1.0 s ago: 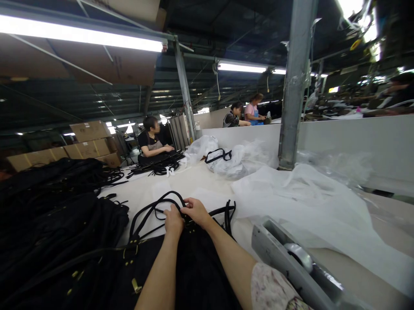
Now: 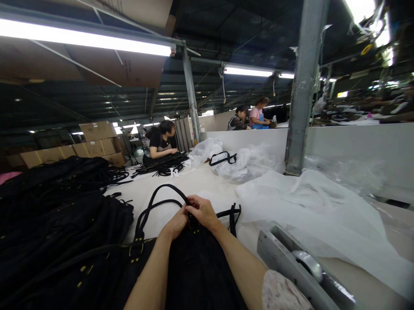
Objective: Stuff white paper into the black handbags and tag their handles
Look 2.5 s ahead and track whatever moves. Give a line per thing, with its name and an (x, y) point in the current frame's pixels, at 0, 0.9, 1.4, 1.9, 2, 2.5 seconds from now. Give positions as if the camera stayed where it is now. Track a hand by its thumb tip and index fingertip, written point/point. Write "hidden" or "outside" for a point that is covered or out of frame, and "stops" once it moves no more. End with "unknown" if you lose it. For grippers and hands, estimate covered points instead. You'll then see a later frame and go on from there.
black handbag: (188, 263) (179, 267) (176, 266) (181, 266) stops
left hand: (194, 213)/(198, 203) (167, 239)/(172, 237) (166, 237)/(170, 241) stops
right hand: (187, 208)/(184, 200) (182, 221)/(176, 213) (179, 216)/(181, 208) (180, 208)/(183, 204) (179, 212)/(181, 208) (174, 205)/(177, 203)

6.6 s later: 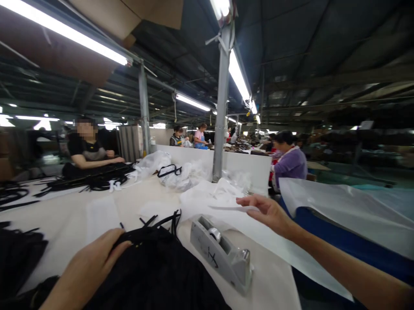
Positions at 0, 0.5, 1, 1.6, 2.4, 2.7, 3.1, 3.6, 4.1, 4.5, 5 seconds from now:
black handbag: (146, 277) (98, 309) (95, 309) (97, 308) (101, 299) (102, 298) (101, 297) (99, 297) (102, 296) (102, 301) (120, 296)
white paper tag strip: (233, 208) (108, 297) (95, 278) (77, 280) (62, 250) (66, 251) (66, 249) (58, 248) (65, 252) (30, 226) outside
left hand: (126, 243)/(123, 242) (109, 240)/(119, 224) (102, 231)/(108, 227) (99, 232)/(103, 233) (88, 232)/(92, 233) (86, 233)/(89, 233) (84, 236)/(90, 233) (81, 236)/(87, 233) (85, 237)/(93, 232) (55, 236)/(71, 226) (89, 265)/(99, 255)
right hand: (244, 211)/(251, 213) (103, 285)/(108, 272) (104, 245)/(116, 233) (100, 272)/(102, 250) (91, 228)/(98, 230) (90, 242)/(97, 247) (94, 236)/(97, 238) (92, 217)/(97, 222) (102, 219)/(100, 224) (69, 189)/(68, 190) (83, 232)/(80, 237)

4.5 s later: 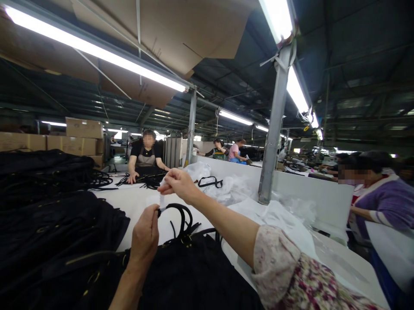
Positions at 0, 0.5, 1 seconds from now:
black handbag: (181, 276) (181, 283) outside
white paper tag strip: (162, 200) (151, 212) (151, 212)
left hand: (155, 212)/(160, 209) (159, 244)/(164, 240) (156, 261)/(161, 244)
right hand: (162, 181)/(163, 182) (159, 216)/(156, 219) (160, 263)/(163, 239)

